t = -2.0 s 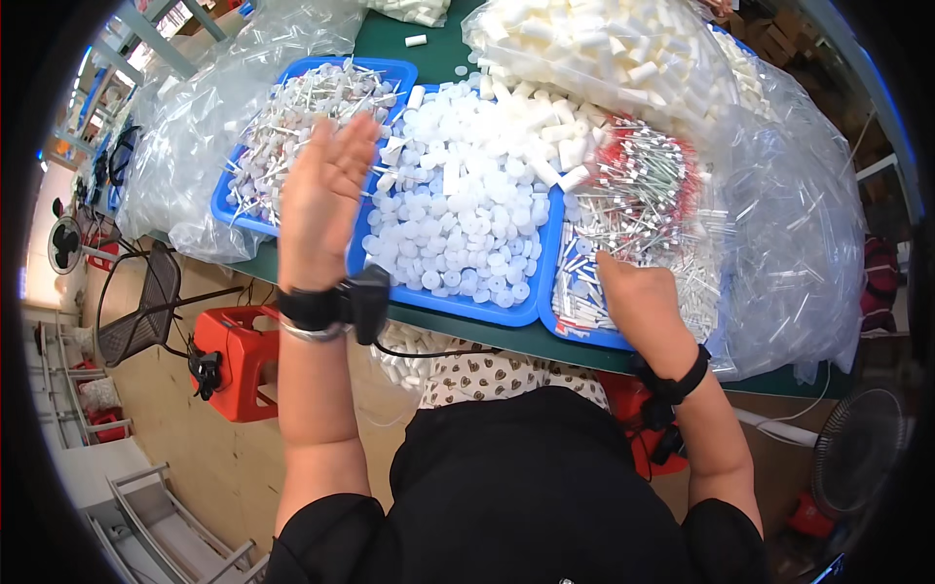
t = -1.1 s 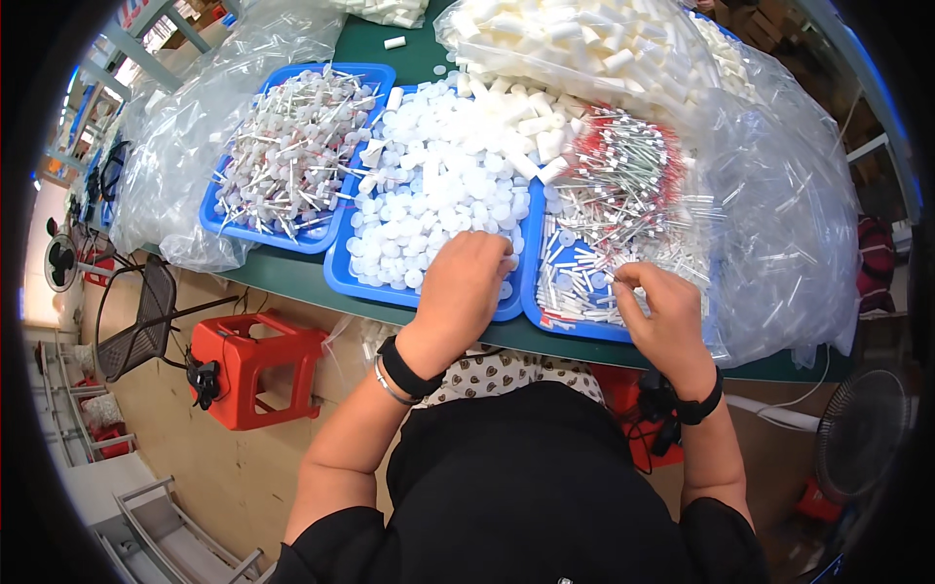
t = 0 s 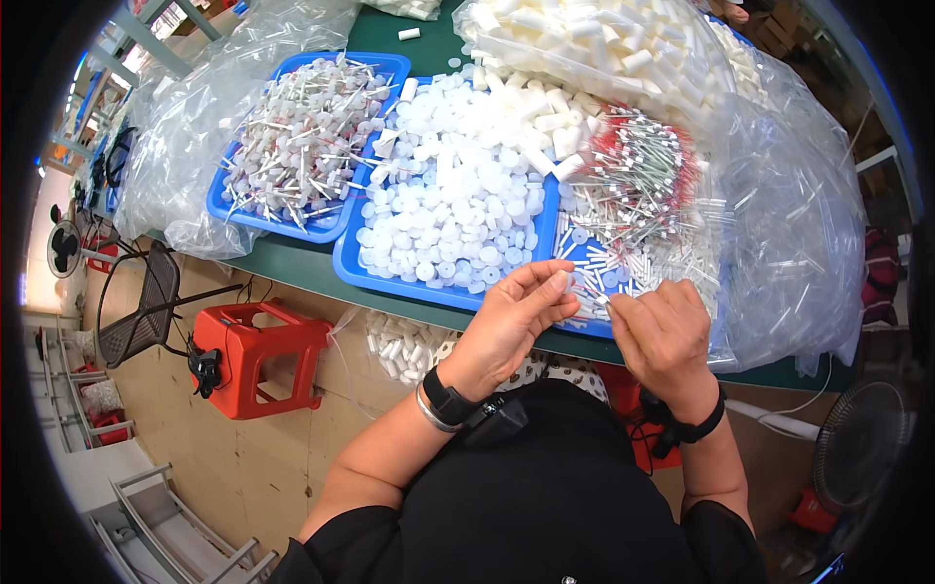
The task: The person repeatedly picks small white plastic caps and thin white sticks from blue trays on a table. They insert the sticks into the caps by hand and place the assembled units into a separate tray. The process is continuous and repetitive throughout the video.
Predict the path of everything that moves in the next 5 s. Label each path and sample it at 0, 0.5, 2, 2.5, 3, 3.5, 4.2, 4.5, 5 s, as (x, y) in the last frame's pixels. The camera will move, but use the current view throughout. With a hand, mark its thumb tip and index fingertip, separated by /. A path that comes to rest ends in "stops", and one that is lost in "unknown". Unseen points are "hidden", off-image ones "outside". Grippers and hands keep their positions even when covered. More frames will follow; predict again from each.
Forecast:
thin white-headed stick: (605, 299) (603, 301) (633, 297) (606, 307) (612, 301) (602, 307) (607, 302) (605, 308) (597, 306)

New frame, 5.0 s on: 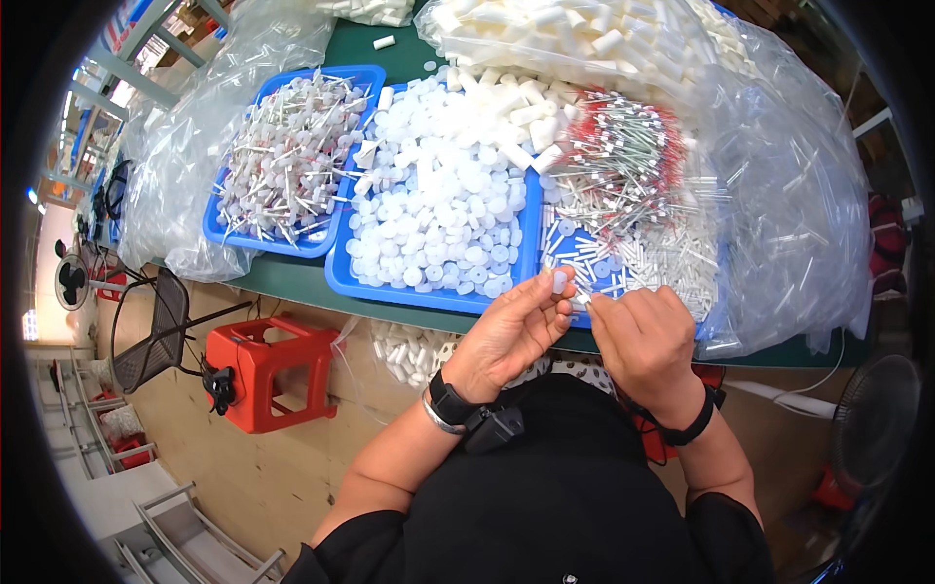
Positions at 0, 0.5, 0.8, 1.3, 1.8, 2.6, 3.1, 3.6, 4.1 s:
translucent white round cap: (560, 280) (554, 280) (550, 278) (557, 280) (576, 291) (547, 270) (547, 271) (553, 271) (571, 284)
thin white-headed stick: (584, 299) (591, 309) (610, 308) (603, 296) (588, 292) (556, 276) (561, 276) (569, 277) (580, 290)
short thin white tube: hidden hidden hidden hidden hidden hidden (616, 277) (599, 288) (590, 295)
left hand: (543, 272)/(569, 272) (533, 265)/(564, 276) (527, 260)/(558, 279) (537, 263)/(568, 278) (565, 288)/(589, 288) (533, 267)/(550, 263) (535, 265)/(554, 261) (539, 265)/(558, 262) (560, 284)/(575, 272)
right hand: (601, 314)/(602, 301) (598, 323)/(609, 322) (614, 314)/(616, 324) (603, 309)/(609, 312) (594, 303)/(598, 305) (637, 299)/(632, 296) (629, 286)/(632, 280) (611, 299)/(611, 287) (596, 301)/(593, 297)

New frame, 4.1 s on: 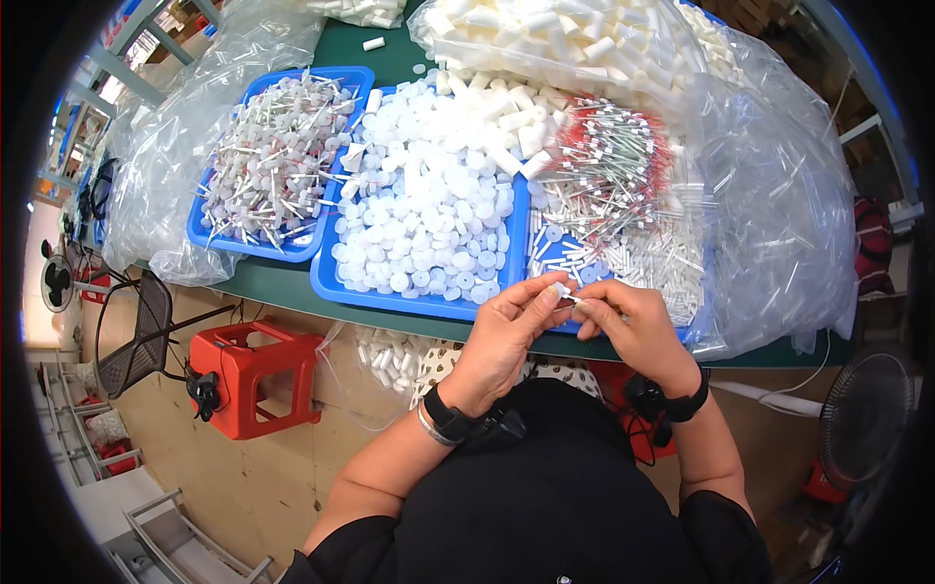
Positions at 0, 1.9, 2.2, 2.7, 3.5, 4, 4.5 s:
translucent white round cap: hidden (543, 275) (554, 286) (554, 292) (558, 279) (543, 273) (536, 271)
thin white-headed stick: hidden (629, 275) (617, 275) (584, 295) (571, 287) (556, 283) (550, 278)
left hand: (548, 289)/(563, 277) (527, 271)/(539, 261) (534, 281)/(550, 271) (545, 284)/(559, 277) (539, 279)/(557, 274) (530, 271)/(548, 264) (527, 271)/(541, 261)
right hand: (585, 306)/(581, 302) (642, 278)/(629, 265) (627, 278)/(612, 266) (595, 303)/(595, 290) (600, 312)/(592, 294) (628, 311)/(631, 313) (626, 304)/(628, 301)

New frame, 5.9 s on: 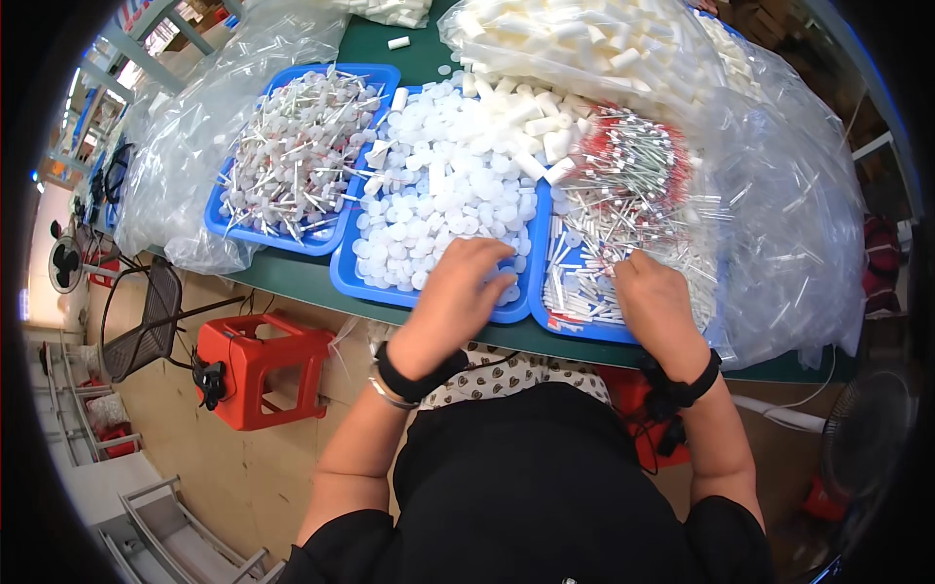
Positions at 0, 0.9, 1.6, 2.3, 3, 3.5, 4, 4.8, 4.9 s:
translucent white round cap: hidden hidden (552, 287) (571, 298) (547, 272) (551, 277) (567, 291) hidden hidden
thin white-headed stick: hidden (619, 278) (602, 298) (590, 305) (560, 278) (566, 284) (583, 297) hidden hidden
left hand: (506, 276)/(511, 252) (494, 276)/(499, 266) (539, 281)/(552, 279) (559, 293)/(576, 291) (532, 270)/(548, 267) (537, 276)/(553, 272) (556, 291)/(565, 280) (482, 254)/(486, 229) (510, 289)/(515, 266)
right hand: (630, 284)/(629, 281) (622, 291)/(629, 286) (609, 308)/(615, 306) (604, 313)/(611, 313) (626, 306)/(619, 301) (610, 305)/(614, 302) (608, 304)/(609, 298) (638, 293)/(637, 286) (632, 299)/(634, 295)

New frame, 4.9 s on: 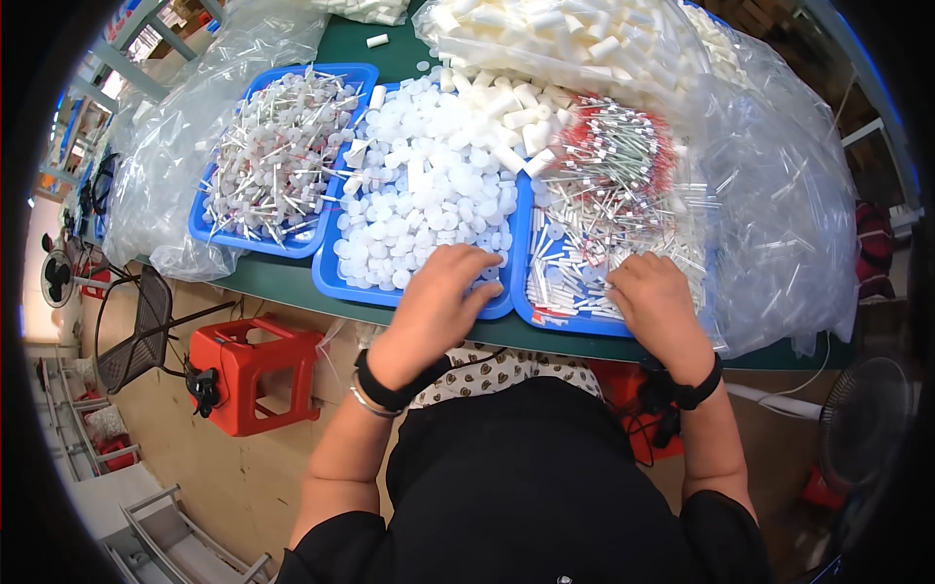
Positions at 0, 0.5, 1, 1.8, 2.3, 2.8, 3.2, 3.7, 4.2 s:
translucent white round cap: hidden hidden hidden (594, 279) (572, 285) (582, 294) (576, 285) (537, 255) (547, 273)
thin white-headed stick: hidden (633, 263) (648, 257) (666, 276) (633, 281) (610, 303) (588, 289) (550, 262) (565, 282)
short thin white tube: hidden hidden hidden hidden hidden hidden hidden (612, 282) (595, 295)
left hand: (493, 285)/(498, 261) (489, 266)/(493, 250) (545, 296)/(550, 278) (598, 281)/(602, 266) (553, 272)/(582, 274) (570, 283)/(590, 283) (562, 283)/(585, 279) (524, 252)/(545, 249) (532, 267)/(553, 260)
right hand: (619, 292)/(620, 287) (629, 280)/(630, 270) (643, 258)/(632, 251) (664, 278)/(653, 265) (625, 287)/(619, 272) (605, 308)/(604, 292) (597, 301)/(598, 290) (622, 289)/(619, 278) (609, 303)/(609, 294)

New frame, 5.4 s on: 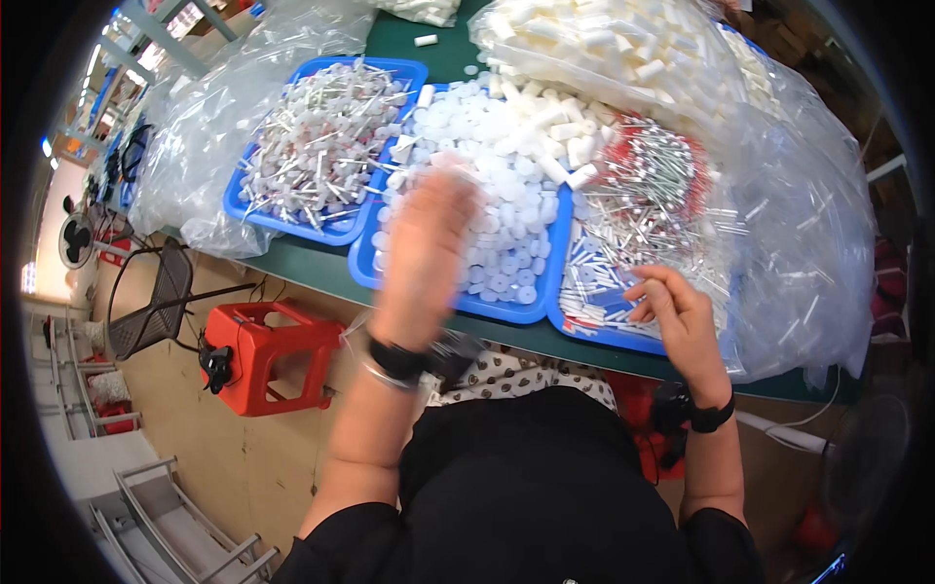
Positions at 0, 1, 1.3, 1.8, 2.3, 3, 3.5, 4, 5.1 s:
translucent white round cap: hidden hidden (558, 267) (571, 283) (579, 286) (597, 309) (560, 278) (578, 288) (591, 301)
thin white-headed stick: hidden hidden (661, 281) (619, 307) (618, 309) (608, 311) (576, 293) (594, 305) (601, 309)
left hand: (431, 181)/(454, 165) (520, 270)/(528, 257) (555, 265)/(562, 256) (552, 274)/(580, 280) (567, 284)/(585, 281) (588, 308)/(606, 305) (549, 273)/(568, 280) (565, 283)/(578, 291) (583, 305)/(594, 291)
right hand: (649, 284)/(636, 273) (655, 286)/(661, 284) (667, 291)/(673, 288) (628, 316)/(633, 314) (630, 317)/(634, 313) (615, 318)/(616, 312) (671, 323)/(668, 312) (656, 324)/(659, 323) (610, 328)/(607, 325)

